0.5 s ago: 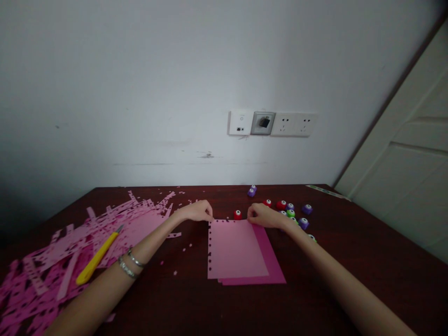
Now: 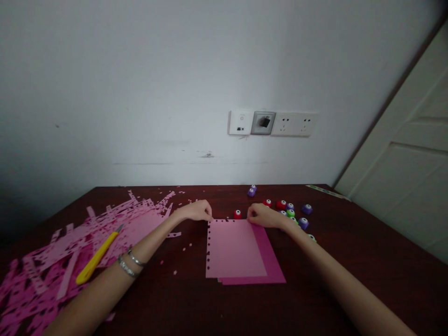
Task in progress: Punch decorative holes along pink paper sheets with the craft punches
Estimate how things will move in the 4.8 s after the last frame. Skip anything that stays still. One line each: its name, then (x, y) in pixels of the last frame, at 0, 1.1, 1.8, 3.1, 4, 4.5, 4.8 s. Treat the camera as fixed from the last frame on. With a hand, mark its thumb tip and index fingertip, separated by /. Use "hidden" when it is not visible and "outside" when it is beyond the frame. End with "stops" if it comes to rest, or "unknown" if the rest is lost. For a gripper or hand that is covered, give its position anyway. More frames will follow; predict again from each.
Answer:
left hand: (212, 221)/(209, 223) (212, 215)/(207, 219) (215, 202)/(210, 206) (247, 213)/(232, 216) (243, 208)/(233, 215) (246, 253)/(242, 231) (247, 262)/(241, 231)
right hand: (253, 219)/(251, 223) (249, 215)/(248, 219) (243, 207)/(249, 213) (238, 215)/(244, 220) (237, 214)/(244, 217) (239, 217)/(239, 214) (241, 217)/(238, 214)

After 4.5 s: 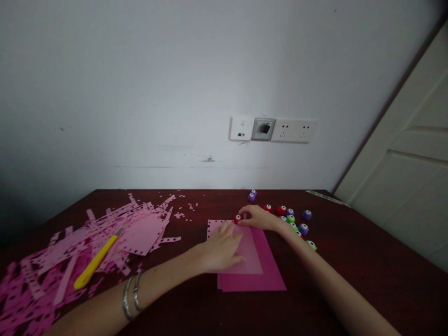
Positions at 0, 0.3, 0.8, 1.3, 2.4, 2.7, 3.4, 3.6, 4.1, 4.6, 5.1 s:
red craft punch: (238, 219) (237, 219) (241, 217) (259, 217) (263, 211) stops
purple craft punch: (251, 197) (251, 197) (251, 197) (251, 197) (251, 197) (252, 195) (249, 195) (247, 193) (238, 214) (239, 218) (238, 218)
left hand: (246, 259)/(242, 236) (247, 268)/(242, 237) (249, 273)/(243, 240) (252, 278)/(246, 244) (246, 198)/(249, 200) (246, 197)/(250, 200) (248, 200)/(251, 199) (245, 199)/(245, 197) (237, 221)/(236, 218) (239, 223)/(235, 222) (227, 233)/(224, 222)
right hand: (239, 221)/(240, 218) (241, 222)/(238, 218) (244, 221)/(243, 216) (263, 221)/(262, 218) (255, 201)/(258, 202) (254, 199)/(256, 200) (253, 200)/(254, 197) (251, 198)/(250, 196) (243, 218)/(241, 217) (243, 221)/(242, 222) (251, 225)/(249, 221)

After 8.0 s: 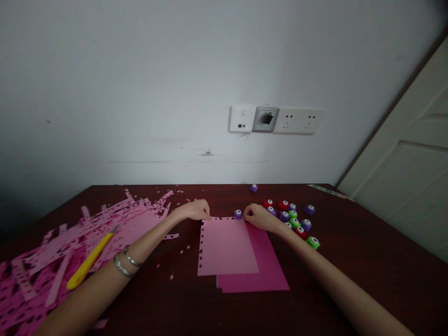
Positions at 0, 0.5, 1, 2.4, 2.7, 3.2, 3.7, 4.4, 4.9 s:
purple craft punch: (238, 214) (238, 214) (238, 213) (237, 215) (238, 215) (238, 217) (238, 216) (238, 214) (254, 210)
left hand: (211, 220)/(204, 221) (213, 216)/(208, 216) (237, 218)/(236, 214) (230, 201)/(225, 205) (241, 207)/(231, 213) (244, 215)/(231, 218) (242, 211)/(230, 217) (236, 272)/(236, 233) (238, 274)/(237, 235)
right hand: (248, 218)/(247, 223) (248, 217)/(246, 222) (248, 217)/(245, 222) (242, 205)/(250, 214) (235, 212)/(249, 219) (237, 217)/(245, 219) (236, 213)/(249, 218) (241, 219)/(238, 214) (256, 213)/(258, 210)

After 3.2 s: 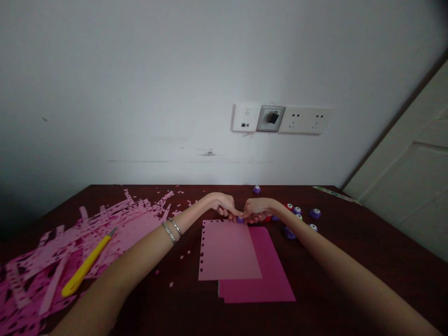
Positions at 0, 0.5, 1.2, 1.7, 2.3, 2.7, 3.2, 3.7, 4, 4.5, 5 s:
purple craft punch: (240, 220) (240, 219) (240, 217) (257, 213) stops
purple craft punch: (256, 189) (256, 189) (256, 189) (256, 189) (256, 189) (256, 189) (257, 189) (247, 192) (235, 206) (233, 213) (236, 216)
left hand: (247, 218)/(234, 222) (245, 214)/(232, 221) (239, 281)/(238, 238) (241, 283)/(239, 239) (244, 264)/(247, 228) (239, 196)/(240, 196) (251, 192)/(255, 189) (245, 196)/(245, 194) (234, 211)/(233, 206) (230, 217)/(230, 213) (232, 221)/(230, 213)
right hand: (240, 220)/(248, 223) (239, 217)/(252, 222) (243, 223)/(240, 217) (259, 216)/(261, 213) (265, 200)/(264, 197) (260, 193)/(262, 193) (258, 193)/(260, 193) (250, 196)/(249, 193) (238, 209)/(236, 206) (238, 215)/(233, 213) (241, 218)/(236, 209)

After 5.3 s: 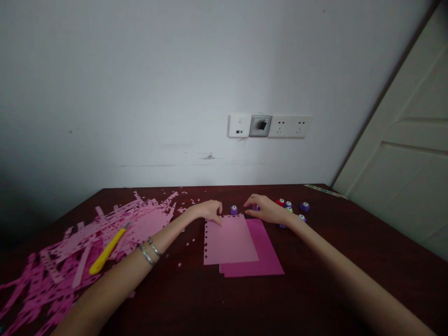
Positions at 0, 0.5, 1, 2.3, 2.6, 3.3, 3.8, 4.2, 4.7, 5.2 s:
light pink paper sheet with punched edges: (228, 238) (231, 247) (257, 228) (262, 253) (254, 246) (252, 237) (254, 235) (254, 232) stops
left hand: (222, 226)/(221, 216) (221, 223)/(217, 221) (224, 219)/(222, 224) (221, 210)/(223, 207) (232, 216)/(229, 220) (228, 214)/(229, 217) (228, 212)/(229, 215) (227, 211)/(229, 213) stops
right hand: (246, 211)/(243, 209) (249, 215)/(247, 212) (263, 209)/(260, 212) (257, 221)/(257, 227) (248, 219)/(247, 224) (248, 213)/(246, 217) (250, 210)/(246, 214) (249, 207)/(246, 209) stops

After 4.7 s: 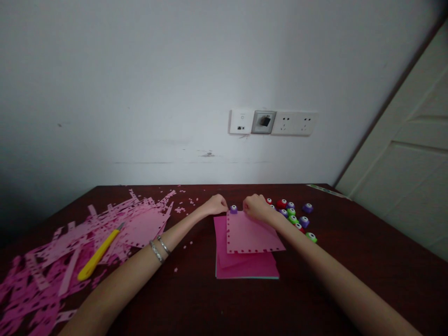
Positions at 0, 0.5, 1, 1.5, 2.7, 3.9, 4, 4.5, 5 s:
light pink paper sheet with punched edges: (252, 231) (253, 231) (251, 241) (250, 241) (254, 243) (252, 240) stops
left hand: (226, 210)/(228, 212) (227, 209)/(228, 212) (226, 204)/(227, 206) (223, 205)/(233, 203) (229, 216)/(229, 216) stops
right hand: (248, 207)/(246, 211) (248, 207)/(246, 211) (248, 207)/(246, 211) (253, 224)/(251, 219) (248, 215)/(247, 218) (253, 212)/(250, 216) (253, 212)/(251, 216) (253, 211)/(251, 214) (253, 209)/(250, 213)

